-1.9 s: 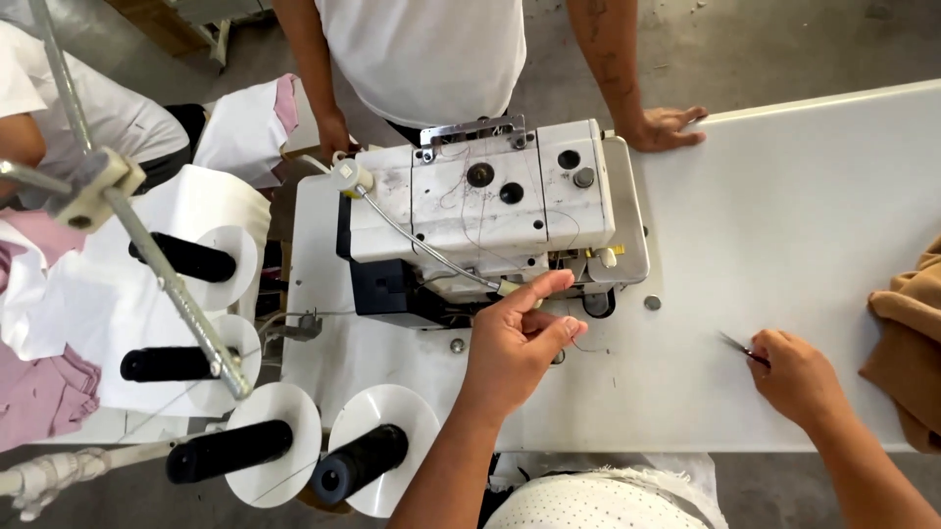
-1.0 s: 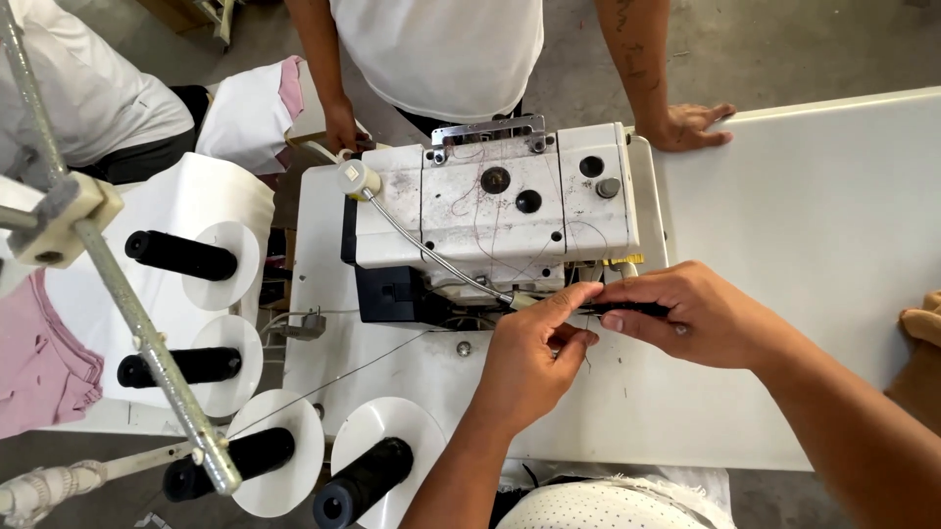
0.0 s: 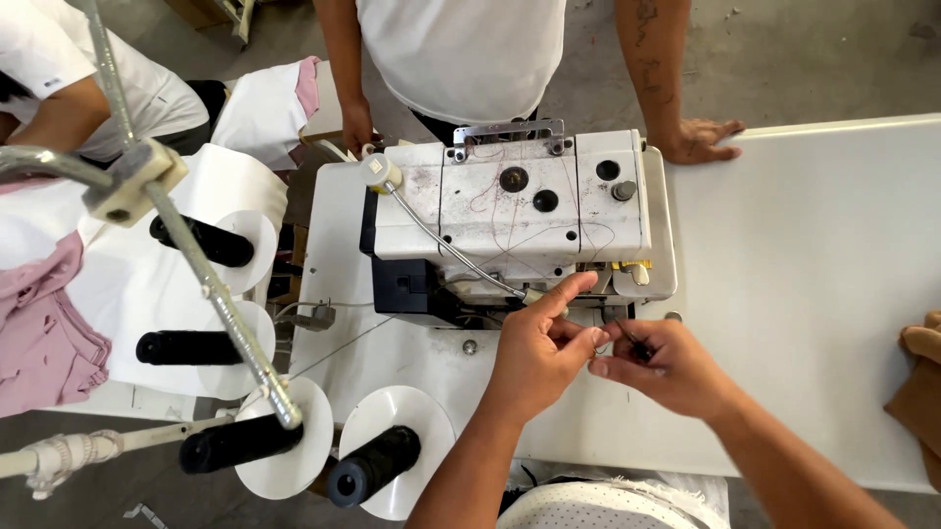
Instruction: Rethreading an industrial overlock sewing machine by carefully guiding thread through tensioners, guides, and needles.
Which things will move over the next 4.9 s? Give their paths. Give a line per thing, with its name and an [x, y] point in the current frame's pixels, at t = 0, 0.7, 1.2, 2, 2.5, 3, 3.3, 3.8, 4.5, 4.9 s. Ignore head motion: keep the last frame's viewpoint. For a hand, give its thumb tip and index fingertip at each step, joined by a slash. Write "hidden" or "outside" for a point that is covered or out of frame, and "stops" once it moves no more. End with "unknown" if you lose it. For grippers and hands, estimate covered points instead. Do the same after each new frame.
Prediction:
black thread snips: [637, 347] [764, 316] [719, 317] [630, 319] [628, 330] [633, 327] [628, 337] [600, 356] [577, 395] outside
black thread cone: [241, 442] [241, 442] [241, 442] [236, 445] [238, 444] [249, 430] [248, 432] [254, 422] [81, 488] outside
left hand: [592, 337]/[592, 277] outside outside [297, 444]/[225, 402] [260, 429]/[189, 408] [294, 425]/[209, 410] [286, 444]/[200, 411] [292, 430]/[224, 400] [133, 504]/[84, 448] outside
right hand: [601, 371]/[605, 357] [739, 311]/[736, 317] unknown

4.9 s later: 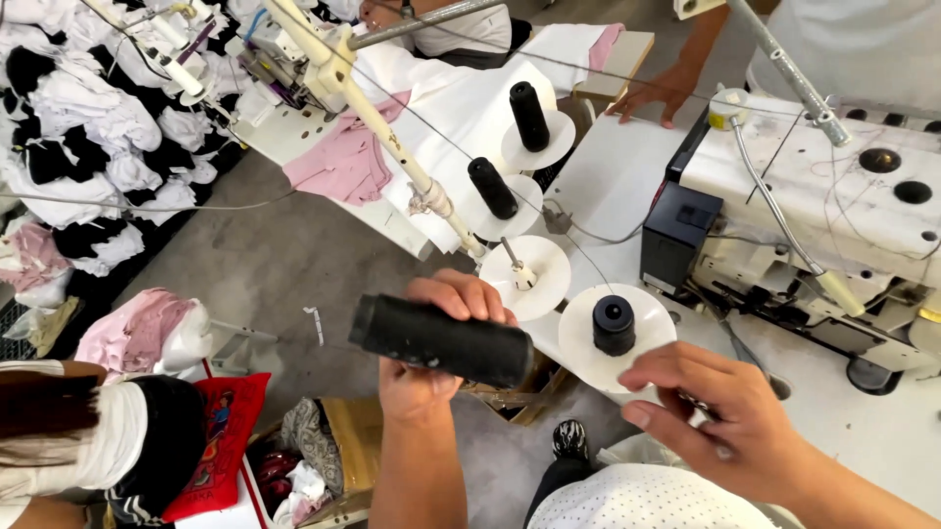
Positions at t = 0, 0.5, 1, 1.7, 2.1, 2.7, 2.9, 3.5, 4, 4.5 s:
black thread snips: [700, 407] [665, 420] [663, 442] [723, 409] [683, 418] [710, 436] [679, 395] [689, 392] [898, 187] [753, 205]
black thread cone: [441, 341] [503, 384] [498, 344] [478, 237] [513, 257] stops
black thread strand: hidden hidden hidden [584, 300] [602, 361] [597, 371] [607, 393] [610, 381] [494, 302] [327, 188]
left hand: [456, 373]/[458, 315] [518, 409]/[526, 373] [518, 369]/[504, 320] [506, 248]/[481, 228] [528, 261]/[504, 235] [547, 321]/[542, 314] [597, 430]/[607, 418] [594, 396]/[594, 391] [347, 258]/[349, 274] [318, 186]/[295, 212]
right hand: [632, 410]/[628, 388] [583, 413]/[582, 358] [596, 411]/[600, 398] [669, 391]/[668, 385] [644, 406]/[640, 406] [660, 440]/[650, 421] [630, 387]/[619, 387] [631, 385]/[632, 386] [846, 130]/[787, 127] [697, 146]/[668, 207]

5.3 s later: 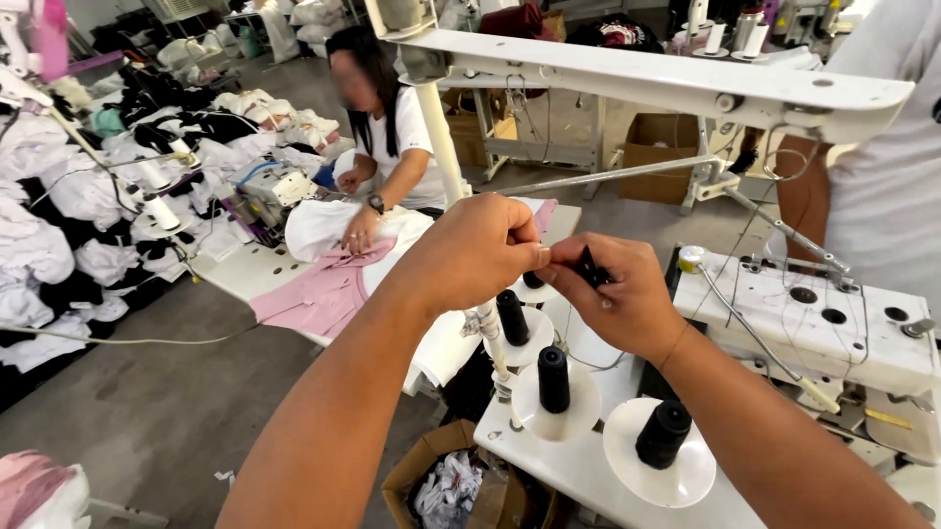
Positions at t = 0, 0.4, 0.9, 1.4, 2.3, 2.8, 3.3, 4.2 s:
black thread snips: [590, 269] [599, 257] [586, 259] [615, 221] [613, 139] [600, 132] [581, 131] [619, 168]
black thread strand: [547, 257] [547, 244] [538, 238] [551, 216] [517, 123] [513, 114] [513, 109] [546, 126]
left hand: [535, 253]/[515, 270] [529, 232]/[514, 273] [528, 221]/[507, 269] [544, 229]/[557, 226] [491, 132]/[498, 154] [491, 131]/[500, 147] [494, 125]/[503, 143] [492, 175]/[473, 159]
right hand: [542, 266]/[548, 265] [547, 257]/[553, 244] [540, 251]/[540, 251] [557, 214]/[556, 221] [559, 121]/[546, 124] [544, 113]/[527, 109] [533, 96]/[520, 113] [582, 148]/[589, 171]

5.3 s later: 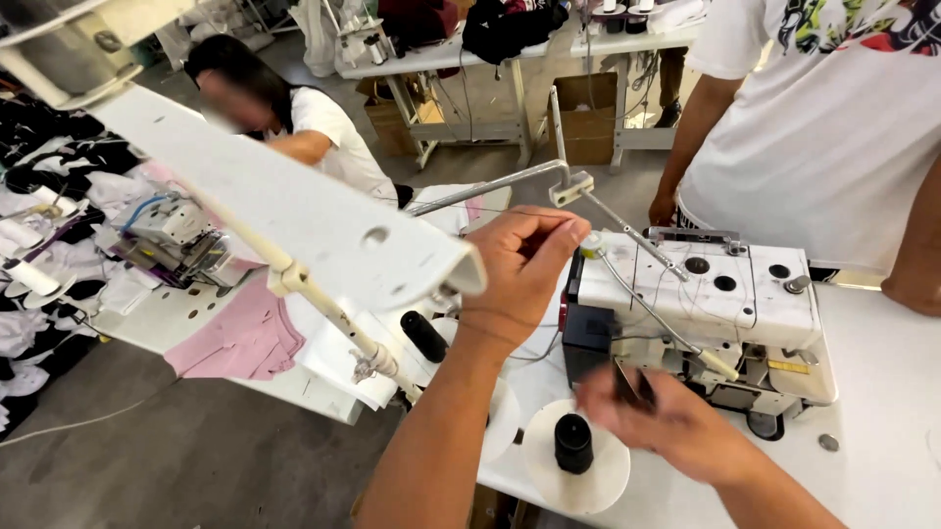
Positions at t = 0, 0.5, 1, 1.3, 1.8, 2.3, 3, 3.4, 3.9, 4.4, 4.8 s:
black thread snips: [634, 389] [843, 365] [863, 308] [835, 309] [833, 310] [826, 313] [782, 254] [664, 239] [654, 241] [704, 247] [761, 262]
black thread strand: [544, 216] [589, 246] [584, 222] [580, 222] [585, 223] [586, 224] [601, 226] [602, 239] [595, 244] [628, 255] [665, 270]
left hand: [580, 224]/[582, 228] [615, 221]/[616, 224] [612, 223]/[614, 235] [610, 220]/[615, 230] [613, 220]/[619, 229] [618, 224]/[622, 230] [621, 228]/[623, 221] [600, 239]/[604, 228] [585, 253]/[580, 238] [582, 276]/[588, 285] [652, 290]/[639, 278]
right hand: [594, 409]/[587, 412] [804, 373]/[774, 376] [812, 316]/[786, 315] [787, 318]/[762, 317] [783, 318]/[761, 319] [777, 320]/[754, 324] [714, 263]/[702, 258] [619, 250]/[607, 238] [616, 247]/[601, 245] [666, 256]/[672, 264] [736, 275]/[728, 272]

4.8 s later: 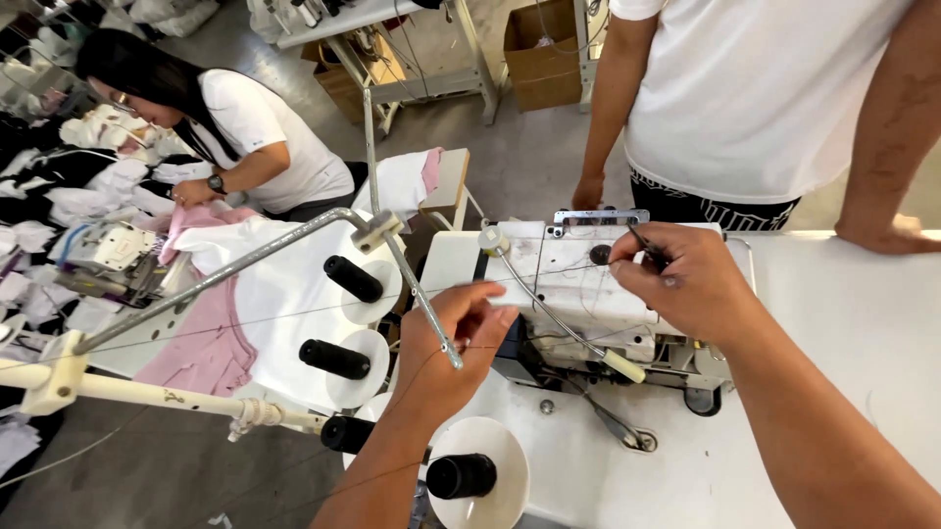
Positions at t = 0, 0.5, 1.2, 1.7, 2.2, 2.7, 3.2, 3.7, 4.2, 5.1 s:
black thread snips: [651, 253] [606, 257] [717, 242] [658, 232] [773, 176] [733, 193] [752, 170] [823, 211] [803, 221] [684, 219]
black thread strand: [551, 272] [549, 256] [626, 258] [606, 263] [695, 185] [689, 212] [704, 208] [714, 223] [715, 215] [654, 202]
left hand: [512, 314]/[503, 297] [560, 249]/[571, 246] [599, 319]/[570, 331] [601, 268]/[607, 270] [676, 222]/[691, 159] [671, 254]/[678, 248] [685, 271]/[689, 264] [666, 218]/[663, 227] [649, 218]/[642, 200] [639, 190]/[649, 198]
right hand: [626, 270]/[617, 267] [559, 283]/[546, 248] [677, 253]/[684, 268] [621, 245]/[618, 254] [709, 187]/[721, 195] [700, 194]/[697, 197] [714, 177]/[707, 181] [765, 220]/[772, 214] [787, 219]/[784, 210] [684, 213]/[664, 203]

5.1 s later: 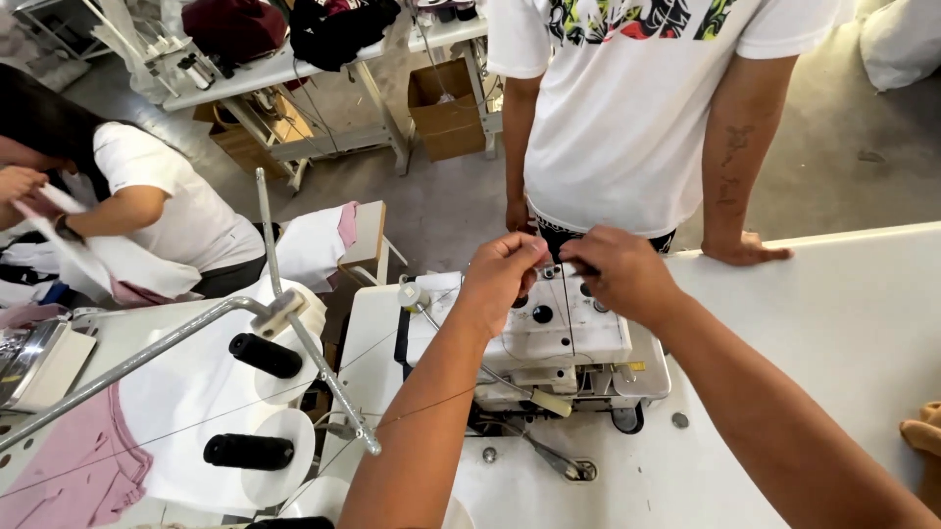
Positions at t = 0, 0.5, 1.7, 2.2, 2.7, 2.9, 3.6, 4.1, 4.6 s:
black thread snips: [582, 267] [582, 260] [606, 264] [695, 263] [581, 263] [632, 230] [646, 233] [666, 290] [671, 382]
black thread strand: [554, 256] [557, 252] [558, 258] [536, 253] [546, 257] [561, 244] [573, 247] [577, 272] [589, 337]
left hand: [539, 247]/[549, 253] [550, 270]/[559, 263] [551, 258]/[552, 267] [529, 252]/[522, 270] [539, 259]/[541, 263] [539, 262]/[537, 251] [534, 252]/[520, 282] [548, 285]/[532, 257] [556, 303]/[549, 314]
right hand: [581, 261]/[563, 255] [564, 252]/[562, 258] [585, 283]/[588, 263] [667, 292]/[672, 293] [552, 262]/[552, 255] [598, 234]/[592, 232] [611, 227]/[614, 230] [622, 297]/[619, 295] [625, 381]/[615, 385]

